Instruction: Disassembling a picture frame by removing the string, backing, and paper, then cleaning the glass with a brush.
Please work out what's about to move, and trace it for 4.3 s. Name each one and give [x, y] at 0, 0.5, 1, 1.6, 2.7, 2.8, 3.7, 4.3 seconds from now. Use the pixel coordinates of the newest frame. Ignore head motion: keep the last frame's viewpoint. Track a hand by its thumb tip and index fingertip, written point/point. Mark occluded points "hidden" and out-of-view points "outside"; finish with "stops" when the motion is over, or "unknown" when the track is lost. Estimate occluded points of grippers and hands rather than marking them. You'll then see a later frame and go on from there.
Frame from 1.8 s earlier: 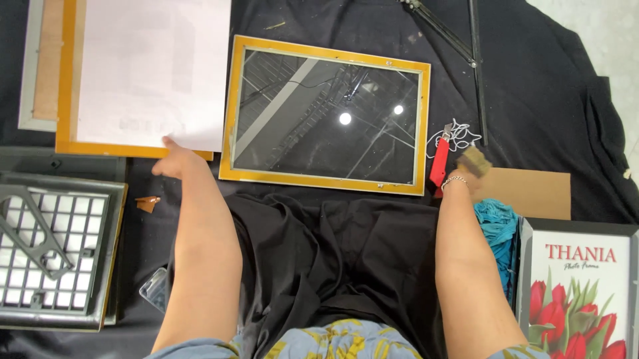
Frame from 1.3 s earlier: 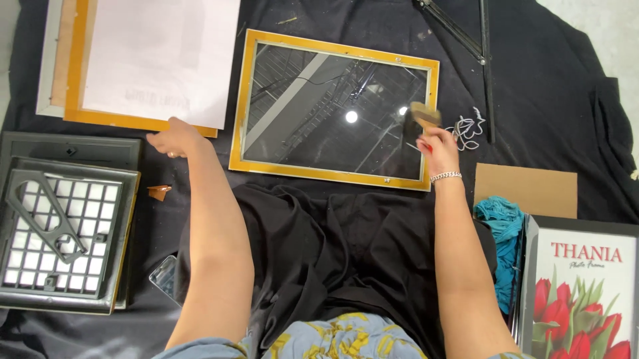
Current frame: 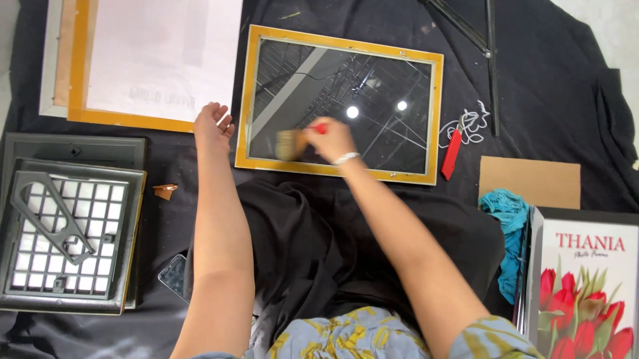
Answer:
paintbrush with red-tipped wooden handle: [301, 140] [442, 144] [451, 144] [288, 119] [391, 96] [349, 90] [458, 76] [331, 58]
left hand: [211, 104]/[217, 104] [216, 105]/[224, 106] [217, 105]/[224, 106] [223, 103]/[229, 105] [223, 104]/[229, 106] [225, 105]/[230, 106] [234, 111]/[230, 112] [256, 126]/[246, 126]
right hand: [309, 135]/[311, 131] [441, 138]/[445, 136] [449, 136]/[453, 135] [286, 114]/[293, 114] [391, 89]/[396, 95] [350, 83]/[358, 87] [452, 67]/[460, 72] [328, 51]/[336, 54]

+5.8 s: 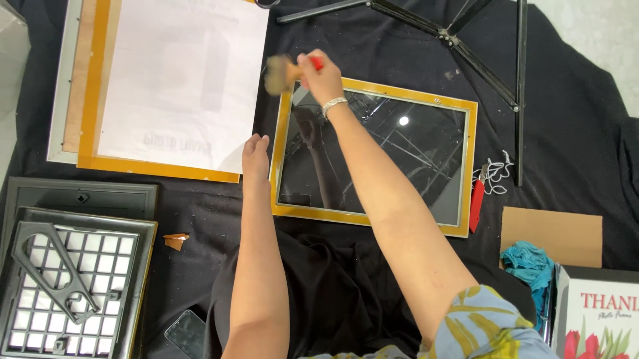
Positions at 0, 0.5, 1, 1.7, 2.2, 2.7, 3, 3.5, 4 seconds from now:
paintbrush with red-tipped wooden handle: [293, 72] [315, 138] [311, 114] [357, 88] [482, 114] [311, 107] [316, 123] [469, 159] [282, 155]
left hand: [263, 140]/[258, 137] [254, 136]/[246, 138] [256, 134]/[250, 135] [248, 139]/[245, 136] stops
right hand: [303, 60]/[310, 69] [323, 122]/[326, 135] [319, 93]/[321, 99] [370, 77]/[372, 80] [478, 101]/[487, 107] [308, 98]/[314, 107] [330, 109]/[333, 109] [467, 149]/[474, 155] [288, 147]/[293, 153]

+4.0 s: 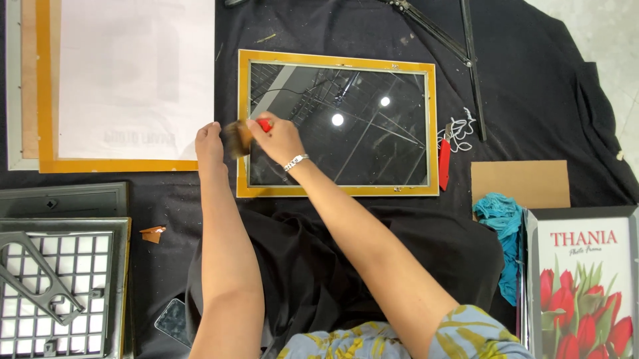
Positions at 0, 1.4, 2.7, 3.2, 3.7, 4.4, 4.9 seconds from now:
paintbrush with red-tipped wooden handle: [247, 133] [282, 162] [411, 152] [249, 149] [408, 140] [252, 106] [383, 91]
left hand: [216, 123]/[212, 124] [215, 124]/[210, 125] [225, 126]/[218, 127] [221, 126]/[216, 126] [219, 126]/[213, 127] [229, 131]/[222, 131] [233, 131]/[224, 130]
right hand: [251, 124]/[257, 130] [289, 152]/[293, 152] [411, 145]/[416, 151] [251, 142]/[254, 147] [421, 127]/[425, 127] [258, 93]/[266, 100] [397, 75]/[401, 76]

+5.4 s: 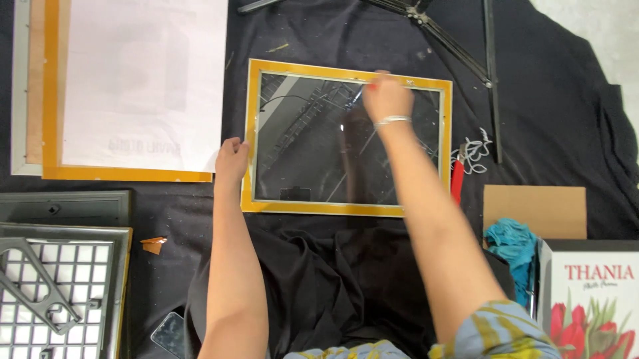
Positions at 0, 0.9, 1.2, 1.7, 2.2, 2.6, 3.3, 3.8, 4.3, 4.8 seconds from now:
paintbrush with red-tipped wooden handle: [369, 91] [396, 89] [443, 88] [446, 97] [445, 151] [462, 172] [387, 183] [277, 168] [283, 122] [265, 59]
left hand: [247, 144]/[237, 143] [246, 148]/[236, 147] [245, 148]/[235, 146] [244, 148]/[234, 147] [244, 148]/[235, 147] [243, 150]/[235, 148] [239, 139]/[231, 137] [228, 136]/[222, 133] [231, 134]/[227, 131] [237, 139]/[234, 137]
right hand: [373, 84]/[378, 86] [412, 73]/[416, 77] [452, 74]/[458, 80] [439, 97]/[447, 99] [439, 151]/[447, 154] [455, 179]/[460, 182] [387, 178]/[396, 181] [280, 161]/[279, 165] [285, 102]/[290, 113] [271, 71]/[270, 62]

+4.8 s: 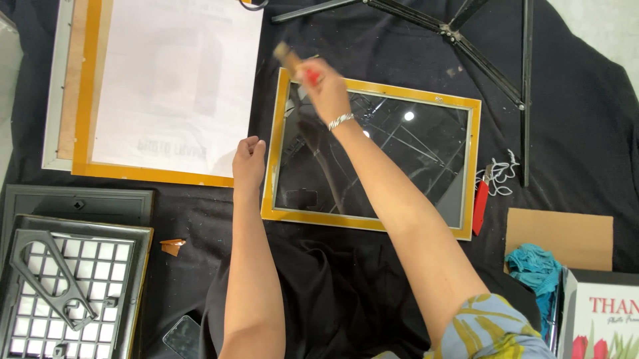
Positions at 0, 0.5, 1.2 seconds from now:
paintbrush with red-tipped wooden handle: [297, 65] [401, 104] [301, 108]
right hand: [301, 76]/[301, 67] [406, 115]/[407, 104] [304, 123]/[303, 106]

